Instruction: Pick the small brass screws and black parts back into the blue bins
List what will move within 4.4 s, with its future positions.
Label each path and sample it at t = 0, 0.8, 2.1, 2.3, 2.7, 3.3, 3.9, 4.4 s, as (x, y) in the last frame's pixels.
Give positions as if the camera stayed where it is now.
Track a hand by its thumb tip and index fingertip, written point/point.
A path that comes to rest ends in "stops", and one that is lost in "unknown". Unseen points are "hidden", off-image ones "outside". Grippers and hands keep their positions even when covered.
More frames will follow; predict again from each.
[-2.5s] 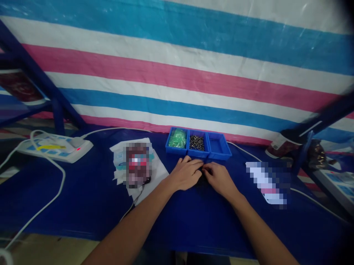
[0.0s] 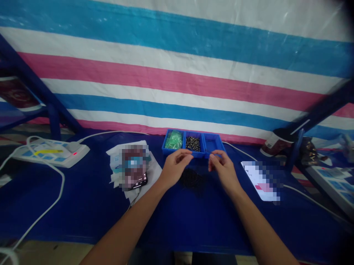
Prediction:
left hand: (191, 156)/(192, 155) (188, 160)/(190, 162) (195, 168)/(197, 163) (201, 175)/(200, 169) (196, 165)/(197, 158) (190, 160)/(192, 161) (192, 161)/(193, 163) (196, 164)/(197, 168)
right hand: (211, 156)/(212, 159) (202, 168)/(197, 169) (202, 165)/(203, 167) (202, 163)/(207, 171) (206, 158)/(208, 164) (205, 168)/(199, 165) (201, 166)/(199, 166) (199, 165)/(200, 167)

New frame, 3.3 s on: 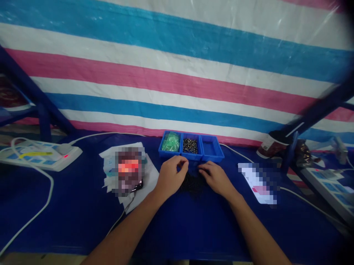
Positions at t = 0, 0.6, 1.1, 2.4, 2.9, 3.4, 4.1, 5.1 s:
small black part: hidden (196, 168) (195, 168) (196, 176) (202, 166) (199, 171) (198, 174) (209, 159)
left hand: (186, 163)/(189, 164) (189, 164)/(190, 166) (193, 167)/(194, 172) unknown
right hand: (202, 171)/(196, 168) (199, 169)/(196, 169) (196, 168)/(197, 170) (201, 178)/(195, 176) (203, 169)/(200, 165) (200, 170)/(206, 179) (202, 177)/(196, 176) (210, 160)/(215, 152)

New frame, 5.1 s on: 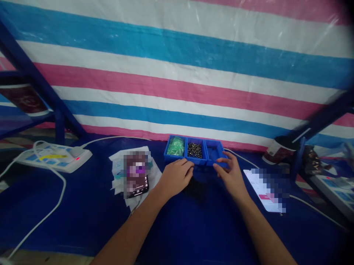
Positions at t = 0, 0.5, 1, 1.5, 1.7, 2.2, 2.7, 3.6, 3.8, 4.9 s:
small black part: hidden hidden (206, 172) (203, 178) (205, 173) (205, 173) (208, 169) (198, 175) (203, 171) (215, 163)
left hand: (192, 169)/(195, 167) (188, 170)/(192, 169) (191, 171)/(195, 169) (203, 175)/(205, 175) (202, 173)/(204, 173) (203, 174)/(201, 175) (201, 172)/(204, 167) (188, 163)/(187, 163) (173, 154)/(167, 159) (189, 165)/(189, 168)
right hand: (216, 165)/(220, 156) (207, 175)/(201, 171) (208, 174)/(206, 175) (201, 178)/(200, 180) (204, 174)/(202, 181) (207, 169)/(207, 179) (210, 167)/(209, 174) (200, 177)/(198, 179) (204, 172)/(203, 173) (214, 164)/(216, 167)

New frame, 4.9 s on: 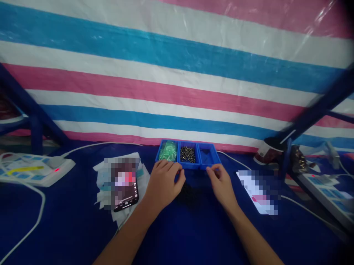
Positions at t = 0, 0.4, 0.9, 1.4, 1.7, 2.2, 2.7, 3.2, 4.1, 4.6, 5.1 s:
small black part: hidden hidden hidden hidden hidden (186, 181) (187, 172) (189, 173) (207, 163) hidden hidden
left hand: (181, 171)/(181, 174) (173, 175)/(175, 174) (172, 177)/(178, 176) (175, 177)/(181, 177) (179, 176)/(181, 177) (178, 176)/(181, 175) (176, 176)/(180, 174) (185, 173)/(184, 178) (181, 167)/(185, 168) (185, 180)/(189, 179) (183, 183)/(189, 184)
right hand: (207, 169)/(209, 172) (201, 183)/(192, 181) (191, 182)/(184, 177) (189, 182)/(186, 182) (191, 182)/(188, 183) (187, 181)/(187, 183) (189, 173)/(188, 171) (192, 175)/(189, 175) (208, 163)/(211, 163) (192, 179)/(190, 178) (191, 183)/(188, 185)

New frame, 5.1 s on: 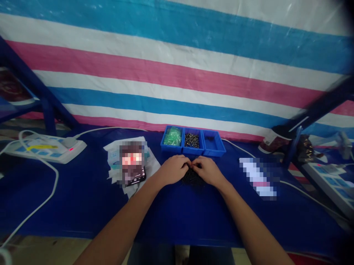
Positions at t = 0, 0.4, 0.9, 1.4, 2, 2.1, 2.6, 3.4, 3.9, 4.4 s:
small black part: hidden hidden hidden hidden hidden hidden (189, 166) (191, 162) (195, 157) (201, 153)
left hand: (186, 166)/(192, 167) (186, 164)/(192, 165) (186, 163)/(192, 163) (186, 163)/(191, 163) (186, 163)/(191, 163) (186, 163)/(191, 163) (184, 167)/(191, 165) (189, 161)/(193, 159) (193, 160)/(194, 159) (190, 157)/(193, 155)
right hand: (194, 167)/(191, 168) (190, 168)/(189, 169) (190, 167)/(188, 168) (191, 168)/(188, 169) (191, 169)/(189, 170) (191, 169)/(189, 169) (192, 168)/(189, 169) (194, 164)/(194, 166) (196, 156)/(195, 160) (203, 151)/(202, 160)

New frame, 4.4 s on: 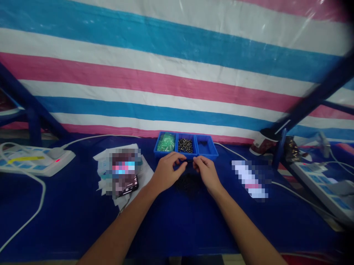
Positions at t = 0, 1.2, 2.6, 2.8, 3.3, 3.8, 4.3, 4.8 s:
left hand: (184, 163)/(186, 161) (178, 169)/(188, 167) (180, 169)/(188, 168) (182, 167)/(188, 167) (189, 170)/(190, 166) (188, 166)/(188, 166) (183, 164)/(186, 163) (181, 167)/(184, 166)
right hand: (195, 157)/(195, 165) (191, 167)/(188, 164) (195, 167)/(193, 168) (194, 164)/(189, 161) (190, 163)/(192, 165) (191, 161)/(193, 171) (196, 164)/(194, 162) (192, 168)/(185, 167)

